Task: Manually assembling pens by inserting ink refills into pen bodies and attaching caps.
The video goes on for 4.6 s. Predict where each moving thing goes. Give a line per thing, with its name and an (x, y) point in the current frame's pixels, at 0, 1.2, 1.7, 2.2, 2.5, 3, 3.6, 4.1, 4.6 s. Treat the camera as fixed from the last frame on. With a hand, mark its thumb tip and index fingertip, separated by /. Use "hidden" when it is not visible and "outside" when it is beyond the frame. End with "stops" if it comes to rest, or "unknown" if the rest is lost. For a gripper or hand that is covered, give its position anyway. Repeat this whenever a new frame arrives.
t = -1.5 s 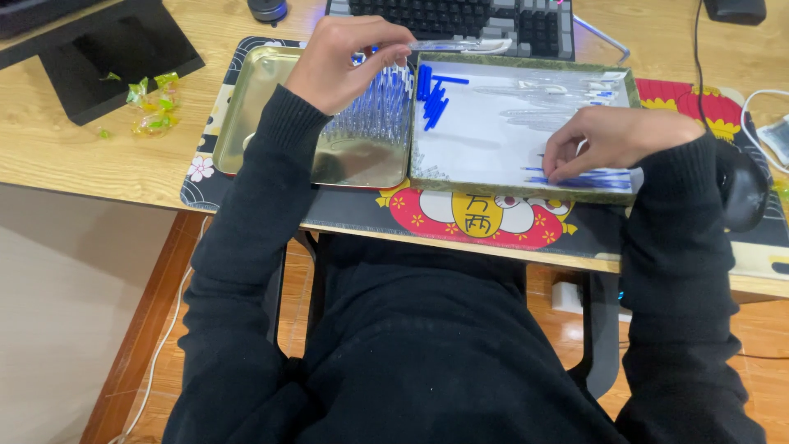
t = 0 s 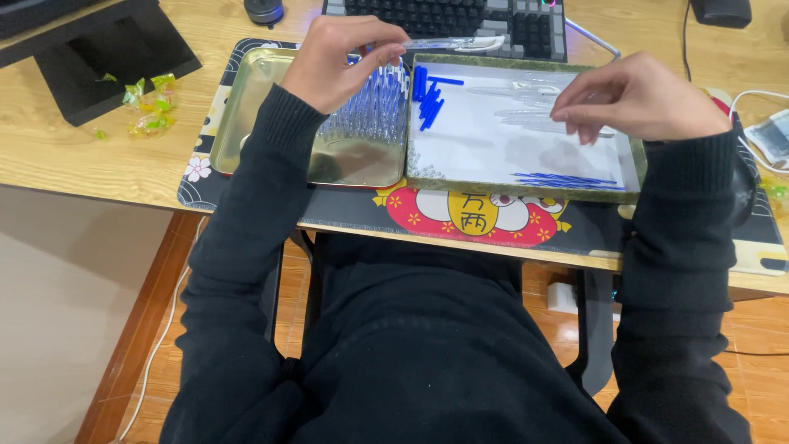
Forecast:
clear pen barrel with white clip: (449, 44) (459, 65) (449, 56) (449, 54) (448, 53) (448, 50) (450, 52) stops
thin blue ink refill: hidden (522, 130) (540, 109) (558, 87) (561, 57) (547, 52) (547, 67) stops
left hand: (400, 51)/(406, 42) (410, 66)/(413, 59) (402, 57)/(408, 50) (402, 55)/(408, 51) (401, 55)/(407, 49) (399, 52)/(405, 45) (400, 54)/(408, 49) stops
right hand: (558, 120)/(556, 124) (508, 74)/(482, 83) (492, 105)/(477, 135) (565, 44)/(527, 102) (543, 66)/(521, 63) (547, 61)/(543, 49) (535, 71)/(535, 62) stops

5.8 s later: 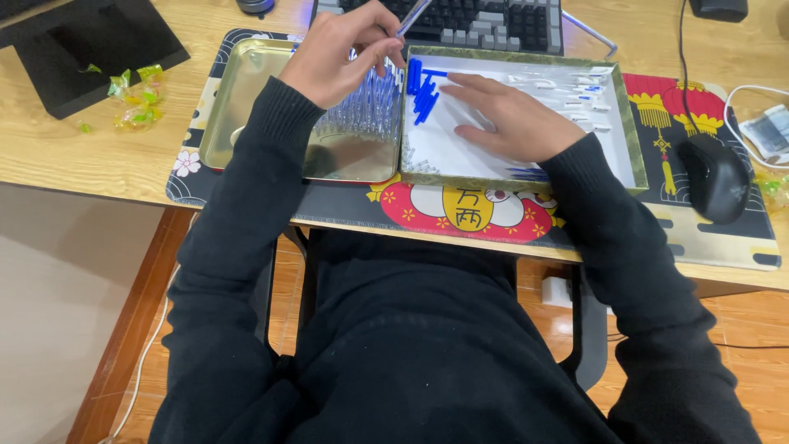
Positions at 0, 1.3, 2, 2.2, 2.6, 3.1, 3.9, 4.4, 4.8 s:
clear pen barrel with white clip: (415, 15) (433, 17) (443, 23) (442, 21) (438, 18) (449, 39) (449, 48) stops
thin blue ink refill: (413, 17) (429, 20) (439, 25) (438, 23) (433, 20) (442, 41) (442, 50) stops
blue pen plunger cap: (436, 73) (447, 80) (452, 99) (461, 89) (514, 18) (521, 28) (511, 45) (527, 49) (522, 40)
left hand: (398, 44)/(396, 42) (400, 49)/(401, 45) (400, 51)/(401, 48) (399, 51)/(400, 47) (396, 47)/(397, 44) (395, 55)/(403, 42) (396, 55)/(402, 46) (403, 66)/(410, 52) (403, 61)/(411, 49)
right hand: (455, 131)/(441, 88) (451, 95)/(447, 89) (458, 101)/(454, 93) (454, 98)/(460, 87) (517, 28)/(512, 18) (519, 28)/(517, 18) (508, 46)/(506, 35) (510, 50)/(504, 42) (549, 33)/(512, 32)

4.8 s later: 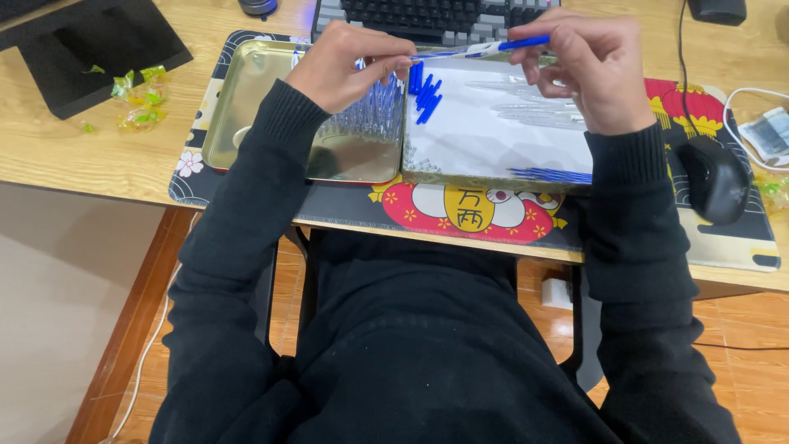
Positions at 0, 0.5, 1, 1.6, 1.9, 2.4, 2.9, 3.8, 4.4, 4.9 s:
clear pen barrel with white clip: (452, 53) (458, 55) (458, 65) (460, 64) (460, 69) (461, 75) (476, 88) (452, 89) (460, 79) (453, 85)
thin blue ink refill: (444, 54) (448, 55) (448, 63) (450, 66) (450, 70) (451, 78) (466, 90) (457, 85) (451, 82) (446, 87)
blue pen plunger cap: (524, 43) (502, 52) (501, 67) (503, 62) (505, 66) (513, 76) (522, 86) (511, 76) (505, 70) (502, 66)
left hand: (405, 64)/(413, 52) (409, 67)/(415, 54) (412, 67)/(418, 59) (412, 73)/(418, 64) (416, 83)/(419, 70) (422, 94)/(427, 83) (430, 95)/(440, 89) (425, 85)/(435, 79) stops
right hand: (550, 36)/(513, 36) (520, 51)/(500, 42) (513, 76)/(466, 57) (464, 80)/(455, 58) (457, 80)/(451, 64) (501, 58)/(447, 69) (448, 91)/(435, 89) (485, 103)/(430, 86) (450, 82)/(439, 84) (486, 87)/(437, 85)

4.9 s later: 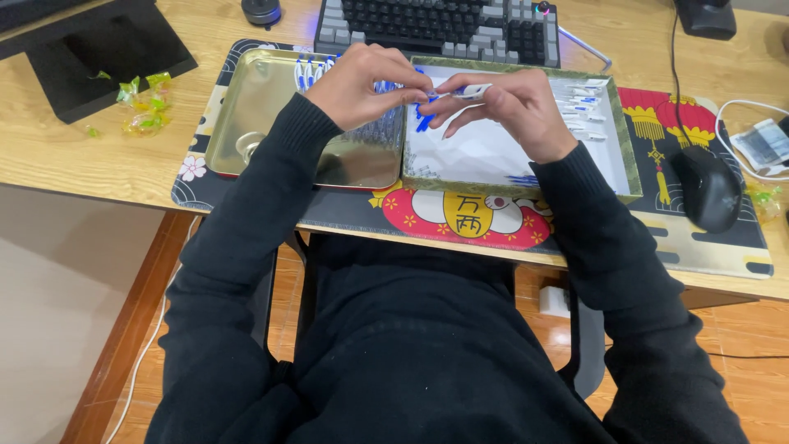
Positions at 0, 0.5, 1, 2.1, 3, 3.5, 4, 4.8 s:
clear pen barrel with white clip: (454, 94) (460, 81) (328, 13) hidden hidden hidden hidden hidden
thin blue ink refill: (446, 95) (451, 84) (327, 15) hidden hidden hidden hidden hidden
clear pen barrel with white clip: hidden hidden hidden hidden hidden hidden (544, 100) (457, 81)
left hand: (425, 97)/(432, 91) (426, 96)/(434, 89) (329, 31)/(320, 54) (337, 74)/(317, 106) (338, 76)/(318, 112) (336, 76)/(318, 111) (345, 41)/(328, 79) (418, 91)/(422, 78)
right hand: (485, 96)/(438, 93) (451, 92)/(443, 83) (478, 83)/(476, 41) (503, 142)/(509, 129) (544, 107)/(543, 105) (540, 145)/(545, 132) (529, 100)/(536, 93) (454, 97)/(470, 67)

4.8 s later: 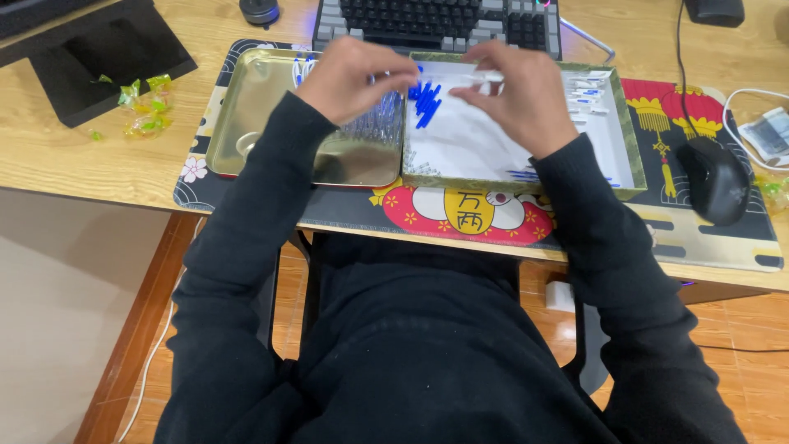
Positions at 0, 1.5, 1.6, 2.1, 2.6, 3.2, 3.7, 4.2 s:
clear pen barrel with white clip: (454, 75) (452, 48) (452, 48) (456, 50) (456, 56) (455, 50) (454, 53) (453, 56)
small metal spring: hidden (471, 104) (502, 75) (509, 42) (507, 51) (506, 41) (506, 45) hidden
left hand: (414, 87)/(418, 74) (400, 68)/(404, 61) (399, 66)/(405, 59) (402, 66)/(407, 62) (402, 69)/(408, 62) (399, 64)/(404, 60) (399, 69)/(404, 63) (402, 73)/(405, 70)
right hand: (451, 92)/(467, 61) (469, 101)/(466, 89) (500, 58)/(494, 54) (515, 39)/(513, 30) (506, 48)/(505, 38) (513, 43)/(510, 35) (514, 44)/(508, 40) (494, 88)/(489, 33)

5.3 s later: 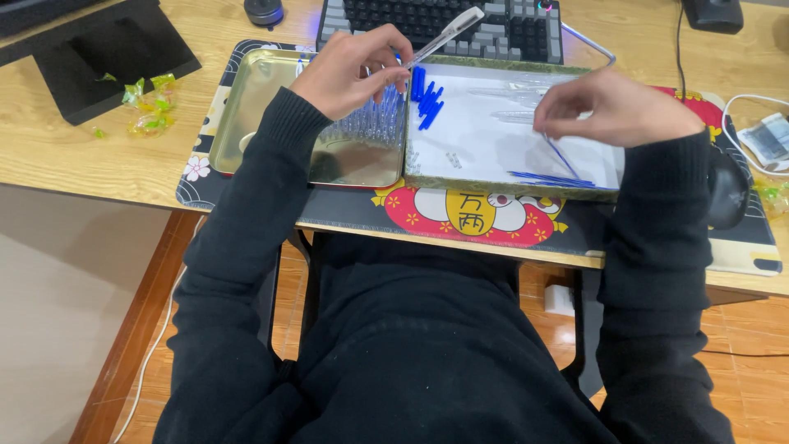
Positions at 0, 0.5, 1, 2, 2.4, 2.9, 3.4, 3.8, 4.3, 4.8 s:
clear pen barrel with white clip: (441, 38) (442, 38) (445, 43) (442, 47) (442, 51) (445, 57) (444, 56) (443, 52) (427, 34) (421, 35)
thin blue ink refill: (560, 154) (527, 115) (523, 111) (568, 51) (573, 34) (554, 38) (545, 32) (542, 28) (483, 30) (422, 33)
right hand: (544, 130)/(541, 137) (543, 96)/(544, 94) (522, 121)/(520, 118) (574, 31)/(574, 37) (594, 17)/(590, 26) (568, 26)/(565, 29) (533, 55)/outside (474, 112)/(469, 153) (461, 104)/(447, 118) (444, 140)/(431, 114)

